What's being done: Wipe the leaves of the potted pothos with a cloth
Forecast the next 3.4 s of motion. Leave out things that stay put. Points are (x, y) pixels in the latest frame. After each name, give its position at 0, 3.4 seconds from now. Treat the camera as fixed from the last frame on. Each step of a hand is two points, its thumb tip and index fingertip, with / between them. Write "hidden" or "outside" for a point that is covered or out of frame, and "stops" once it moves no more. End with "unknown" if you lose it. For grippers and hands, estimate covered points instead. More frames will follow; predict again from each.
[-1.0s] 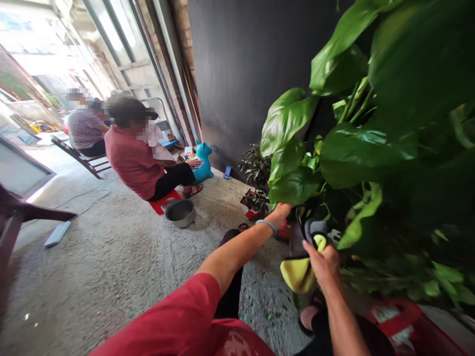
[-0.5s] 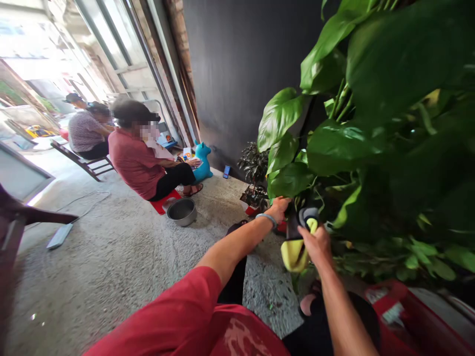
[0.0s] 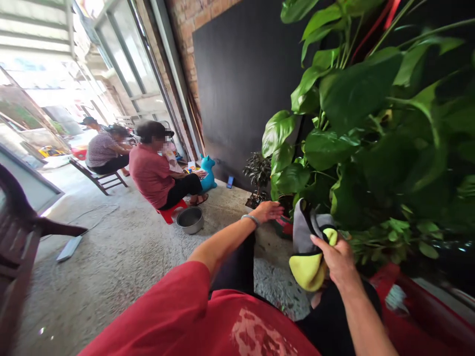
gray and yellow cloth: (310, 247) (297, 228)
left hand: (280, 205)/(281, 206) (287, 187)/(281, 192)
right hand: (310, 233)/(317, 233) (295, 210)/(300, 209)

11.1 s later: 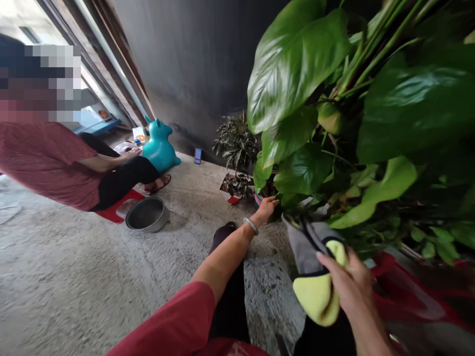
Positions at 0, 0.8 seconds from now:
gray and yellow cloth: (315, 267) (347, 199)
right hand: (316, 244)/(326, 246) (345, 217)/(356, 210)

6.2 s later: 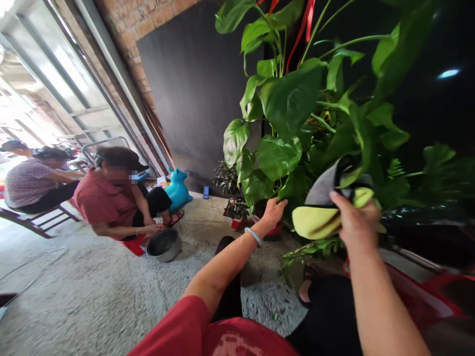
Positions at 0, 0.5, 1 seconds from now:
gray and yellow cloth: (330, 203) (308, 208) (274, 206)
right hand: (326, 199)/(337, 197) (308, 211)/(317, 208) (276, 209)/(284, 210)

